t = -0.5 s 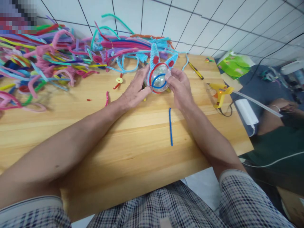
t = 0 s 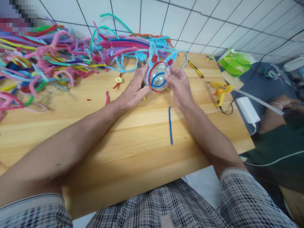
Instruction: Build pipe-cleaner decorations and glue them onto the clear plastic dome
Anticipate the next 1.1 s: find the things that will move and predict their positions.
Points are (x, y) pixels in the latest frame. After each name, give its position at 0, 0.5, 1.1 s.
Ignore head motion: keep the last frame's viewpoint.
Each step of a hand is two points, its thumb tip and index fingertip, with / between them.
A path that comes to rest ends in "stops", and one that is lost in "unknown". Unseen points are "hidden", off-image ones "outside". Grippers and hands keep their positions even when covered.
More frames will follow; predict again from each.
left hand: (152, 89)/(155, 66) (149, 84)/(153, 66) (151, 82)/(153, 64)

